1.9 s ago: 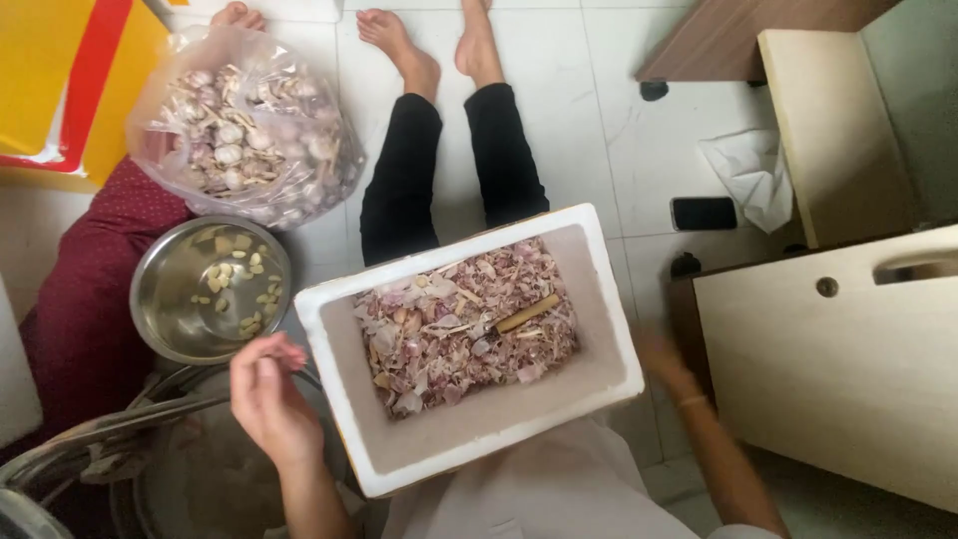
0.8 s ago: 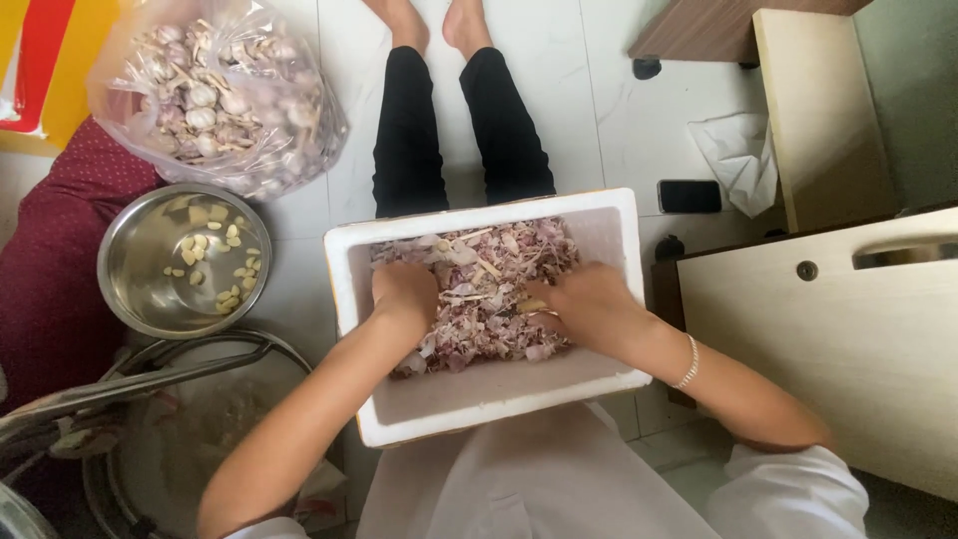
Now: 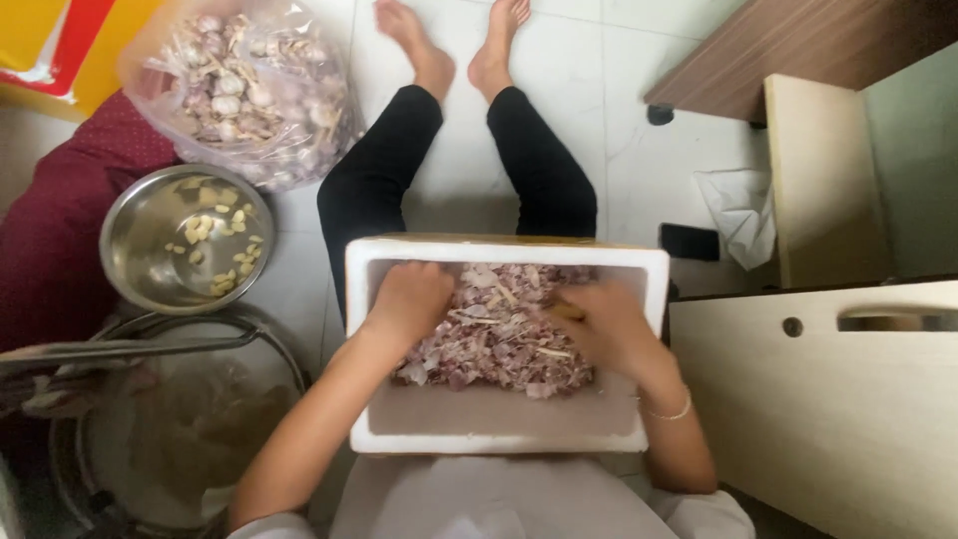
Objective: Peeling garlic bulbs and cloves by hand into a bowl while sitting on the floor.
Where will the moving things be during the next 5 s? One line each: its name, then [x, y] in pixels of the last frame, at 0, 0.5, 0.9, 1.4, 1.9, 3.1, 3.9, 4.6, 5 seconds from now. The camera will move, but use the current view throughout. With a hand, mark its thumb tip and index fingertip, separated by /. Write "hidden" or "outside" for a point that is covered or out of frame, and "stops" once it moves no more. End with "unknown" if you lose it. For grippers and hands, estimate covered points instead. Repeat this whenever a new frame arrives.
white foam box: [504, 344] [516, 351] [502, 354] [509, 300] [509, 300] [509, 300] [509, 300] [498, 268] [500, 264]
small wooden-handled knife: [564, 310] [585, 314] [541, 350] [562, 301] hidden [657, 418] [625, 310] [612, 267] [601, 259]
garlic bulb: hidden hidden hidden hidden [449, 266] [434, 266] [446, 258] [470, 232] [531, 234]
left hand: [441, 296]/[438, 294] [437, 327]/[444, 329] [421, 310]/[434, 311] [431, 281]/[434, 291] [468, 252]/[441, 248] [450, 243]/[427, 246] [459, 247]/[446, 246] [454, 212]/[454, 216] [529, 213]/[532, 217]
right hand: [553, 324]/[558, 318] [581, 322]/[547, 290] [541, 347]/[504, 326] [529, 316]/[502, 304] [671, 495]/[677, 459] [686, 476]/[826, 514] [771, 530]/[792, 479] [603, 297]/[612, 296] [606, 274]/[631, 228]

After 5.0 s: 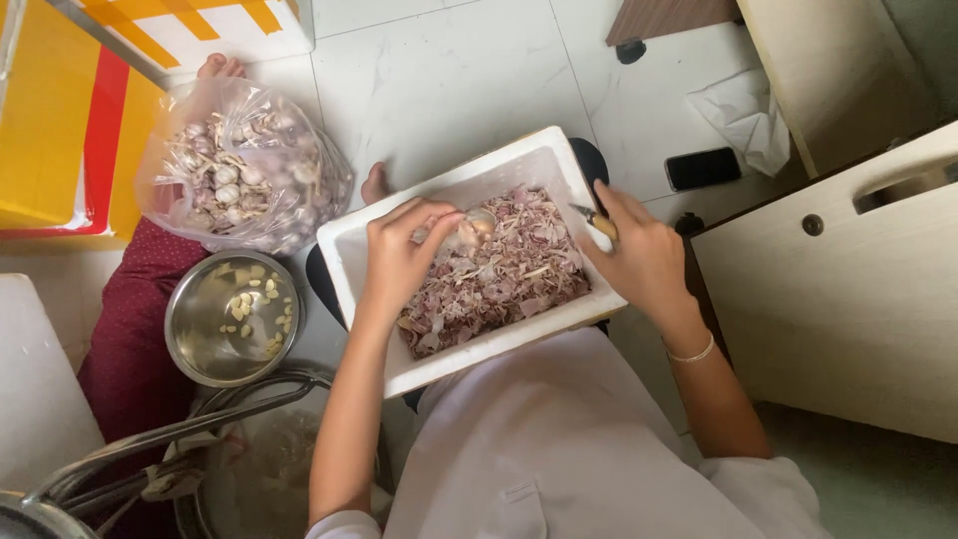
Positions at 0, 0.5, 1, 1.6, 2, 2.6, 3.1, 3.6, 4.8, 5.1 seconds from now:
small wooden-handled knife: [597, 222] [527, 249] [535, 258] [548, 261] [525, 247] hidden hidden [519, 257] stops
garlic bulb: [474, 228] [503, 246] [509, 262] [502, 249] [482, 236] stops
left hand: [466, 209]/[469, 212] [496, 241]/[497, 237] [504, 249]/[508, 241] [514, 267]/[507, 227] [492, 253]/[482, 210] [498, 257]/[486, 216] [497, 255]/[484, 215] stops
right hand: [583, 239]/[593, 186] [506, 256]/[511, 224] [539, 264]/[523, 245] [528, 250]/[522, 236] [527, 255]/[511, 235] [518, 262]/[494, 242] [534, 257]/[501, 243] [522, 259]/[503, 236] stops

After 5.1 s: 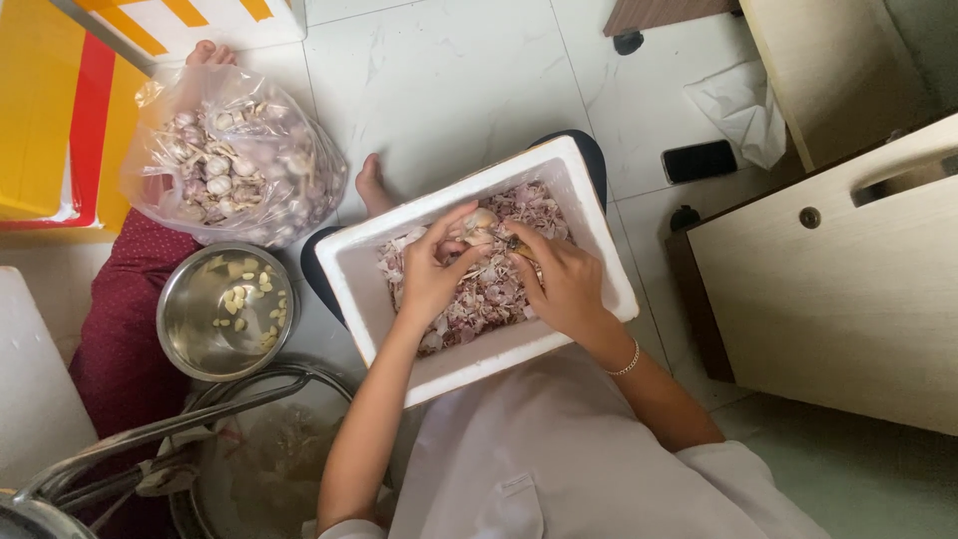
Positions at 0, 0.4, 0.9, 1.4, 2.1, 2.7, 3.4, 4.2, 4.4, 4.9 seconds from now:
small wooden-handled knife: [519, 249] [519, 246] [509, 244] [513, 246] [520, 248] [527, 249] [526, 270] [517, 253] [519, 256] [525, 256]
garlic bulb: [477, 228] [480, 228] [480, 226] [479, 226] [481, 235] [473, 226] [465, 227] [476, 235] [488, 240] [494, 254]
left hand: [492, 250]/[476, 202] [493, 252]/[477, 207] [493, 250]/[479, 206] [493, 246]/[476, 204] [481, 245]/[492, 213] [482, 244]/[475, 202] [475, 244]/[465, 201] [475, 250]/[483, 218] [487, 257]/[498, 224] [485, 266]/[496, 243]
right hand: [515, 255]/[507, 226] [516, 254]/[509, 221] [513, 255]/[505, 220] [517, 255]/[510, 221] [516, 257]/[494, 227] [517, 255]/[515, 222] [510, 269]/[526, 267] [516, 260]/[516, 242] [520, 265]/[517, 247] [517, 265]/[525, 260]

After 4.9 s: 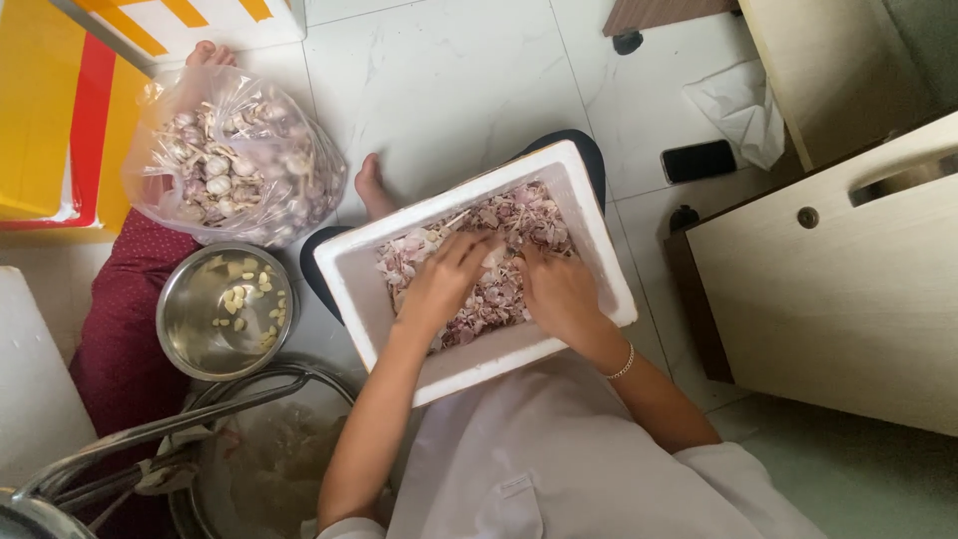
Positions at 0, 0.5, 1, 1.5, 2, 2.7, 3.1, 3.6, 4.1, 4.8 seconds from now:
small wooden-handled knife: [523, 257] [530, 258] [536, 258] [527, 266] [534, 269] [543, 273] [546, 269] [561, 262] [583, 262] [556, 269]
garlic bulb: [493, 255] [476, 233] [497, 248] [506, 268] [512, 275] [515, 280] [517, 268] [526, 254] [551, 260] [523, 260]
left hand: [483, 266]/[494, 244] [466, 247]/[476, 218] [500, 260]/[495, 233] [505, 274]/[505, 256] [515, 281]/[510, 267] [515, 292]/[517, 266] [523, 289]/[521, 242] [525, 271]/[520, 220] [536, 284]/[528, 222] [525, 277]/[520, 232]
right hand: [515, 265]/[524, 261] [514, 264]/[522, 259] [513, 268]/[512, 241] [521, 275]/[515, 251] [524, 279]/[528, 270] [531, 280]/[547, 287] [533, 271]/[534, 282] [537, 270]/[528, 252] [564, 280]/[555, 246] [543, 271]/[528, 254]

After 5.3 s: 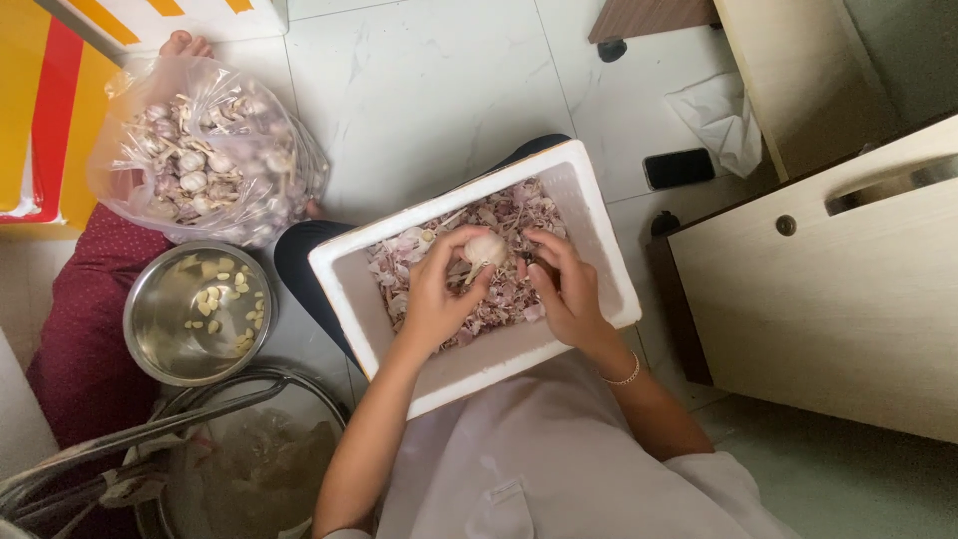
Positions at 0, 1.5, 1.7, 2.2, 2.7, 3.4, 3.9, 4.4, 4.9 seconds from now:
small wooden-handled knife: [536, 265] [512, 263] [512, 263] [522, 263] [528, 263] [535, 262] [536, 260] [507, 266] [504, 266]
right hand: [536, 265]/[529, 234] [525, 270]/[501, 245] [528, 268]/[501, 246] [533, 268]/[507, 247] [533, 252]/[511, 225] [525, 266]/[530, 267] [534, 258]/[525, 232] [519, 273]/[501, 250] [518, 272]/[495, 250]

